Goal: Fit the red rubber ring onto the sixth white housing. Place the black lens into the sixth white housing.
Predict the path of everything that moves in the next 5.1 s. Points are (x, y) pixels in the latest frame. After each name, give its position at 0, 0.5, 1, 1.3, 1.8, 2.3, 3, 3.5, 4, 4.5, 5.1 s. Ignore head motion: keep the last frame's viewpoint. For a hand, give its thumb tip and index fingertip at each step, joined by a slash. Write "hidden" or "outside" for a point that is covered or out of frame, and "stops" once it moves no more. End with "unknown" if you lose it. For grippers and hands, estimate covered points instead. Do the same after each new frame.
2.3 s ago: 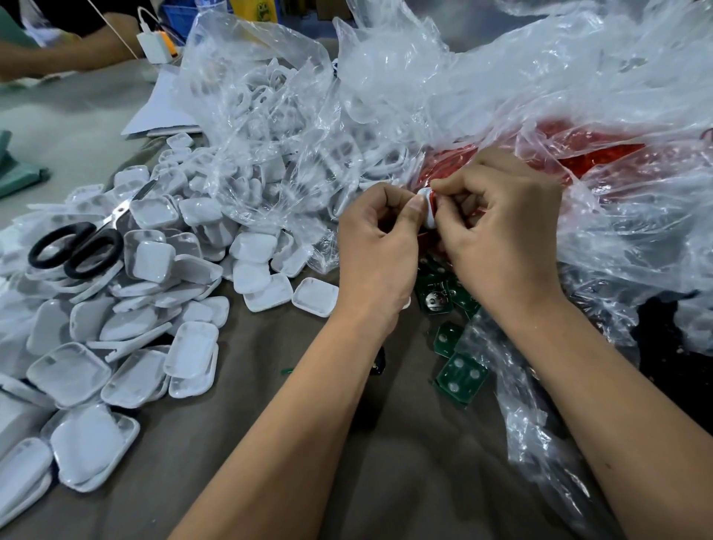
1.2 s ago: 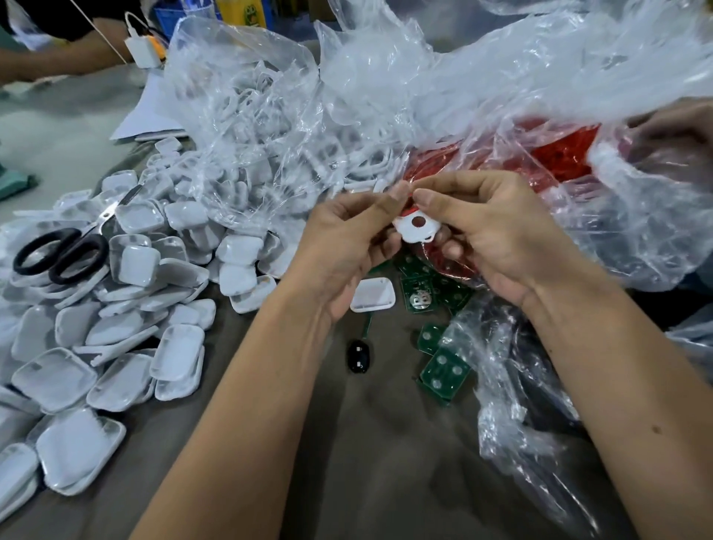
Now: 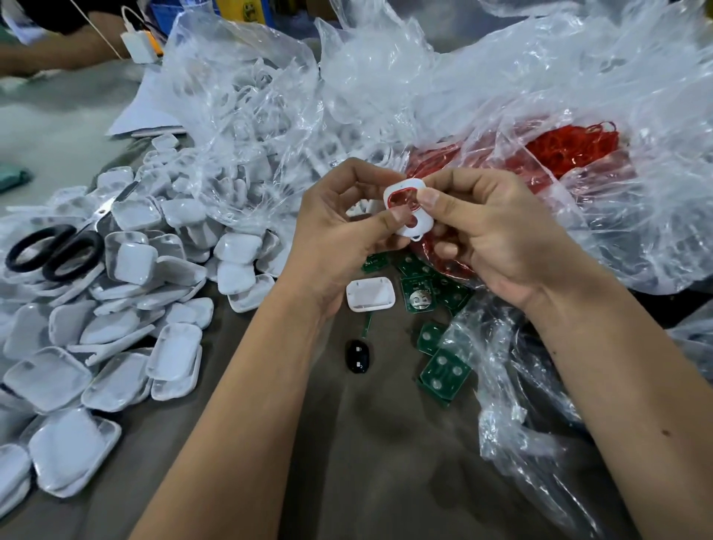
white housing with two holes: (409, 208) (407, 180) (414, 177) (401, 196) (383, 201) (346, 195) (360, 178) (360, 185) (380, 202) (390, 215) (418, 178)
red rubber ring: (404, 198) (408, 187) (414, 185) (396, 187) (369, 186) (344, 186) (358, 183) (368, 181) (392, 200) (403, 211) (421, 183)
black oval lens: (356, 356) (356, 356) (356, 356) (356, 356) (356, 356) (377, 289) (405, 194) (410, 201) (396, 201) (404, 214) (422, 184)
left hand: (409, 212)/(397, 194) (401, 194)/(389, 180) (403, 192)/(397, 179) (388, 185)/(384, 181) (382, 180)/(379, 175) (325, 172)/(362, 167) (371, 187)/(360, 177) (391, 211)/(381, 160) (410, 231)/(402, 181) (409, 246)/(416, 195) (405, 193)/(402, 186)
right hand: (422, 200)/(414, 202) (407, 201)/(410, 176) (412, 190)/(422, 181) (407, 199)/(402, 180) (385, 226)/(394, 203) (356, 369)/(358, 351) (411, 211)/(399, 181) (417, 207)/(408, 198) (411, 207)/(406, 195) (396, 223)/(413, 195) (422, 182)/(431, 160)

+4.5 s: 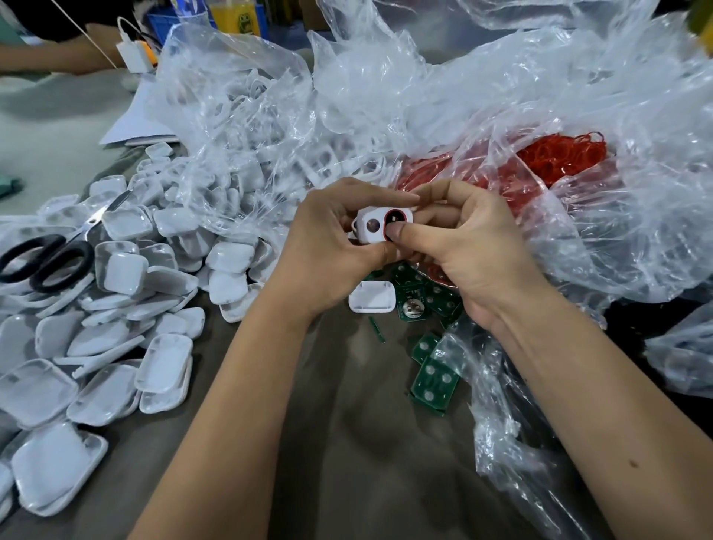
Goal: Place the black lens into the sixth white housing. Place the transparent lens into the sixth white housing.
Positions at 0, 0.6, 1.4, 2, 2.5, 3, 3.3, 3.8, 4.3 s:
white housing with two holes: (382, 224) (409, 188) (394, 190) (394, 178) (396, 184) (397, 180) (396, 181) (384, 185) (390, 196)
red rubber ring: (396, 220) (412, 192) (403, 187) (396, 183) (398, 191) (399, 188) (399, 188) hidden hidden
black oval lens: (396, 223) (414, 194) (404, 188) (396, 184) (398, 191) (399, 187) (399, 188) (382, 193) (387, 206)
left hand: (401, 254)/(408, 204) (396, 202)/(394, 195) (388, 194)/(401, 188) (381, 181)/(412, 175) (381, 181)/(411, 169) (384, 180)/(410, 168) (385, 179)/(409, 168) (374, 180)/(404, 180) (381, 196)/(408, 192)
right hand: (388, 232)/(405, 204) (413, 192)/(422, 170) (422, 156)/(397, 167) (560, 48)/(569, 60) (594, 113)/(593, 119) (565, 88)/(564, 94) (558, 40)/(558, 23) (431, 178)/(428, 159) (429, 189)/(430, 177)

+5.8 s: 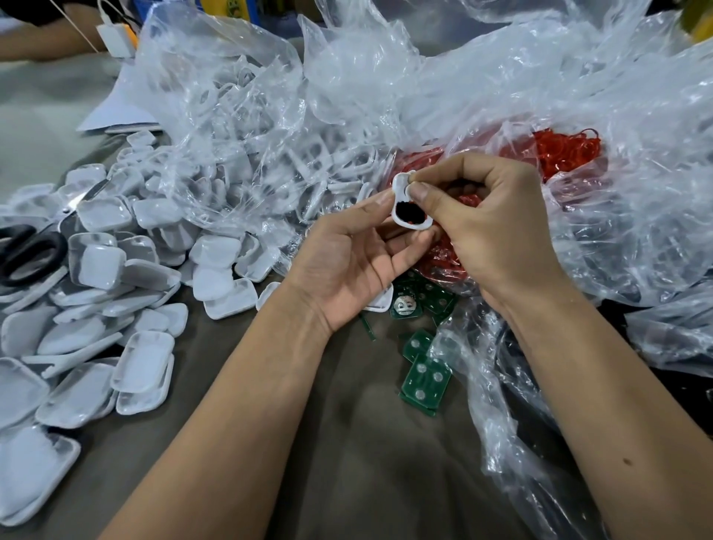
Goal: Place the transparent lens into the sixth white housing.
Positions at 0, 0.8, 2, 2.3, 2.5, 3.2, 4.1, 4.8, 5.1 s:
white housing with two holes: (409, 202) (417, 210) (395, 181) (380, 167) (381, 167) (330, 161) (375, 178) (418, 203) (417, 208)
black oval lens: (410, 213) (417, 222) (393, 185) (382, 180) (383, 180) (334, 169) (387, 179) (430, 210) (429, 213)
small round white button: (409, 191) (418, 197) (386, 168) (377, 160) (380, 159) hidden hidden hidden hidden
thin transparent lens sheet: hidden hidden hidden hidden hidden (407, 176) (437, 155) (419, 201) (418, 207)
left hand: (401, 203)/(424, 191) (406, 211)/(434, 197) (387, 183)/(400, 178) (367, 176)/(399, 160) (363, 176)/(398, 154) (325, 164)/(350, 154) (386, 202)/(376, 161) (422, 242)/(405, 194) (421, 242)/(403, 194)
right hand: (411, 187)/(415, 181) (417, 198)/(426, 181) (414, 166)/(391, 167) (442, 109)/(422, 117) (456, 138)/(436, 125) (405, 201)/(405, 168) (448, 158)/(448, 137) (421, 177)/(424, 172) (417, 182)/(422, 178)

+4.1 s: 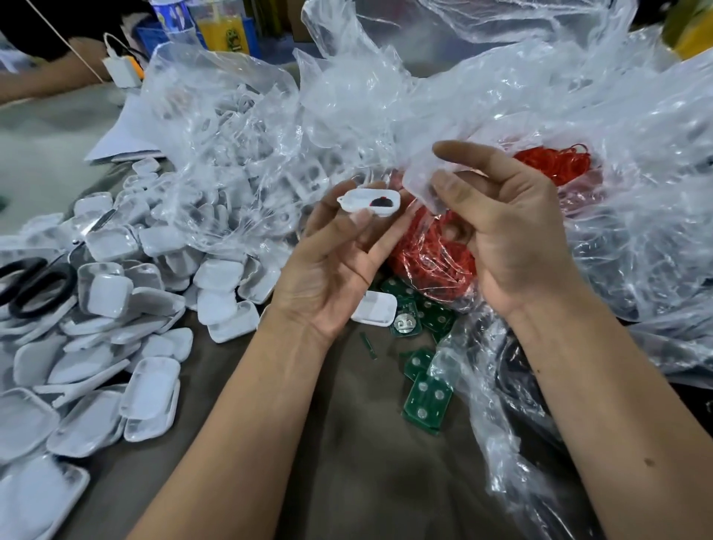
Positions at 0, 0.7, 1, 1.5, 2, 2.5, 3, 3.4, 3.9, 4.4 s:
white housing with two holes: (370, 202) (412, 224) (411, 229) (408, 228) (396, 214) (401, 229) (400, 227) (398, 228) stops
black oval lens: (381, 203) (425, 230) (423, 233) (422, 234) (398, 225) (403, 241) (404, 239) (402, 240) (400, 238) (398, 235)
thin transparent lens sheet: (429, 178) (414, 222) (412, 227) (409, 227) (397, 215) (403, 231) (401, 230) (400, 232) (398, 229) (396, 226)
left hand: (381, 225)/(370, 185) (418, 262)/(399, 215) (417, 262)/(398, 215) (412, 255)/(398, 212) (382, 224)/(407, 194) (391, 233)/(418, 213) (387, 235)/(416, 214) (387, 233)/(416, 213) (389, 233)/(416, 215) (382, 235)/(410, 205)
right hand: (439, 181)/(438, 161) (414, 199)/(417, 194) (411, 203)/(416, 200) (405, 208)/(421, 213) (416, 201)/(419, 194) (406, 227)/(413, 223) (408, 220)/(413, 222) (405, 226)/(412, 223) (397, 237)/(399, 228) (407, 223)/(411, 217)

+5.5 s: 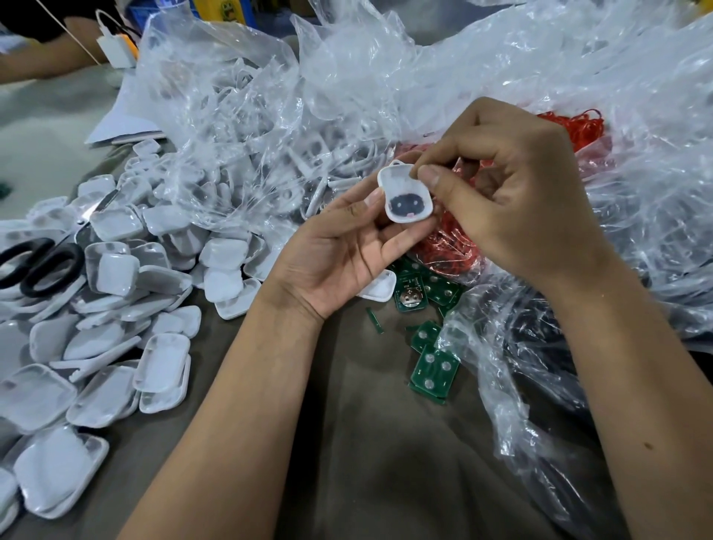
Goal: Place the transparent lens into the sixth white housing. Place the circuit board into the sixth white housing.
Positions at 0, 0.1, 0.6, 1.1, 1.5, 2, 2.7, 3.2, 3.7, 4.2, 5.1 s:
white housing with two holes: (404, 193) (403, 192) (370, 167) (341, 156) (341, 160) (348, 243) (367, 320) stops
black oval lens: (407, 205) (407, 205) (375, 176) (346, 160) (353, 196) (361, 244) (378, 321) stops
thin transparent lens sheet: (405, 196) (404, 196) (371, 170) (342, 156) (342, 159) (350, 243) (369, 320) stops
green circuit board with coin battery: (410, 294) (410, 294) (410, 294) (409, 291) (407, 235) (412, 238) (386, 222) (382, 217) (377, 208) (376, 203) (390, 191)
left hand: (400, 204)/(423, 173) (393, 205)/(418, 174) (358, 177)/(379, 151) (332, 165)/(351, 141) (337, 173)/(342, 146) (353, 270)/(333, 229) (359, 265)/(343, 254) (364, 214)/(365, 230) (356, 204)/(363, 211) (362, 207)/(372, 214) (372, 367)/(369, 301)
right hand: (427, 168)/(422, 171) (419, 182)/(416, 178) (416, 181)/(419, 199) (402, 308)/(400, 271) (405, 263)/(388, 188) (406, 265)/(387, 196) (387, 232)/(376, 216) (391, 205)/(389, 219) (389, 194)/(384, 206) (386, 191)/(374, 202) (398, 188)/(396, 179)

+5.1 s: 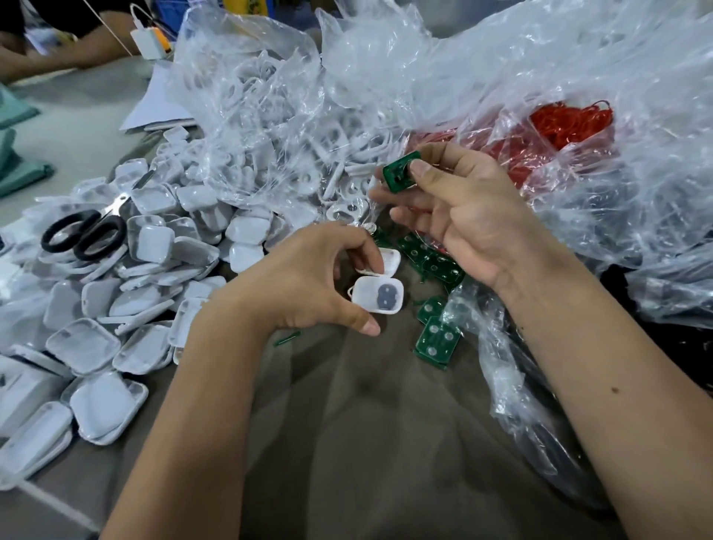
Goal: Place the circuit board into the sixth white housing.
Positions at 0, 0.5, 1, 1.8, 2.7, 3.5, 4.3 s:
white housing with two holes: (377, 295) (388, 263) (388, 203) (402, 210) (398, 199) (393, 173) (399, 176)
black oval lens: (387, 296) (397, 266) (397, 202) hidden hidden hidden hidden
thin transparent lens sheet: (379, 295) (390, 263) (391, 203) hidden hidden hidden hidden
green circuit board with coin battery: (402, 173) (418, 156) (412, 173) (409, 198) (402, 197) (396, 173) (399, 177)
left hand: (380, 334)/(379, 275) (398, 288)/(390, 248) (407, 219)/(386, 201) (434, 214)/(393, 198) (426, 212)/(397, 193) (398, 191)/(402, 173) (381, 180)/(418, 174)
right hand: (410, 171)/(408, 163) (414, 172)/(410, 141) (418, 169)/(425, 164) (414, 171)/(418, 176) (403, 183)/(416, 181) (404, 168)/(425, 171) (410, 155)/(415, 148)

